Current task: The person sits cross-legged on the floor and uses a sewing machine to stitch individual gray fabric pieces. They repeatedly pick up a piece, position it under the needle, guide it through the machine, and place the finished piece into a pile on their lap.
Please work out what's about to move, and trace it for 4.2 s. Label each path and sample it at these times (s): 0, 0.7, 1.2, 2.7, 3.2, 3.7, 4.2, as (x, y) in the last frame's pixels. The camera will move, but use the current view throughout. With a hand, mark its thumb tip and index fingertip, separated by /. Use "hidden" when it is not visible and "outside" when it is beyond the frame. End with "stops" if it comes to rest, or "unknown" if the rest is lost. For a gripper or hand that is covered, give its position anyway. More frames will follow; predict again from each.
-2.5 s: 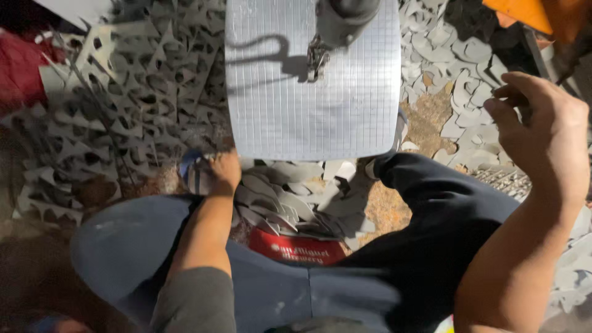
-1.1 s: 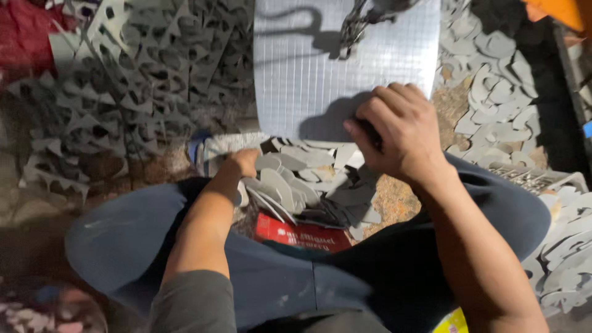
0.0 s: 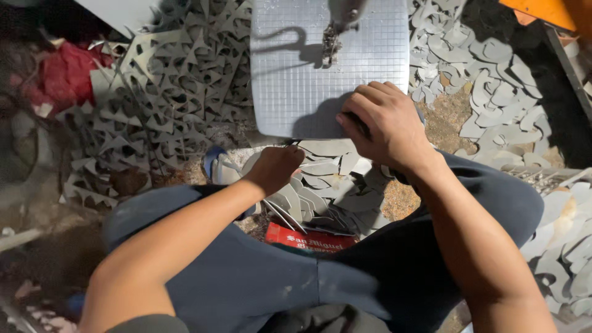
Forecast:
curved gray fabric piece: hidden (329, 120) (409, 112) (346, 76) stops
left hand: (313, 167)/(308, 152) (308, 107)/(283, 117) (336, 132)/(331, 124) (309, 99)/(309, 80) (311, 97)/(310, 78) (310, 88)/(310, 71) (307, 77)/(306, 67)
right hand: (341, 119)/(351, 114) (372, 114)/(356, 114) (434, 113)/(440, 83) (366, 90)/(380, 68) (367, 85)/(380, 64) (364, 86)/(382, 69) (360, 89)/(380, 75)

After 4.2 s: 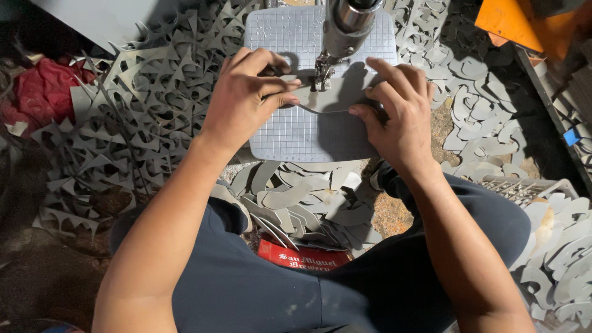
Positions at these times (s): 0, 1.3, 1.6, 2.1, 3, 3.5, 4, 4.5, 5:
curved gray fabric piece: (337, 93) (337, 101) (337, 99) (336, 99) (328, 95) (326, 91) (332, 86) (335, 76) (336, 72)
left hand: (299, 99)/(297, 89) (328, 113)/(291, 56) (322, 113)/(296, 61) (323, 108)/(306, 56) (325, 110)/(307, 65) (324, 117)/(311, 68) (316, 112)/(312, 67) (318, 99)/(305, 28) (314, 110)/(305, 79)
right hand: (351, 110)/(370, 97) (345, 127)/(364, 104) (353, 127)/(365, 91) (345, 127)/(365, 99) (326, 130)/(356, 108) (330, 135)/(352, 106) (314, 133)/(351, 62) (307, 128)/(356, 59) (302, 122)/(357, 57)

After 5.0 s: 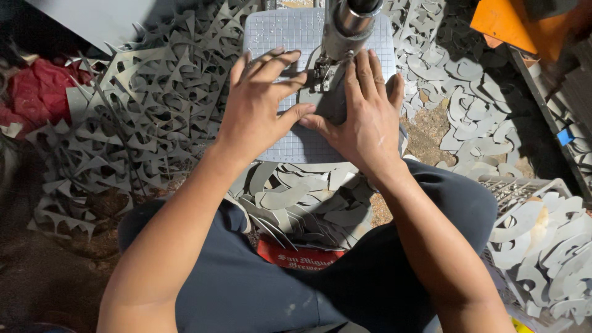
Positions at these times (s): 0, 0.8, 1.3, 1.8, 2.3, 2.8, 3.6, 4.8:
curved gray fabric piece: (334, 74) (337, 73) (336, 71) (336, 68) (336, 64) (335, 60) (341, 57) (284, 133)
left hand: (312, 111)/(303, 80) (312, 96)/(302, 69) (315, 113)/(300, 83) (313, 106)/(299, 78) (313, 96)/(308, 81) (311, 87)/(311, 79) (315, 80)/(316, 70) (308, 201)/(302, 186)
right hand: (300, 123)/(355, 58) (298, 115)/(362, 57) (341, 110)/(344, 68) (338, 105)/(344, 65) (336, 103)/(344, 60) (339, 101)/(341, 62) (340, 98)/(346, 62) (328, 176)/(302, 149)

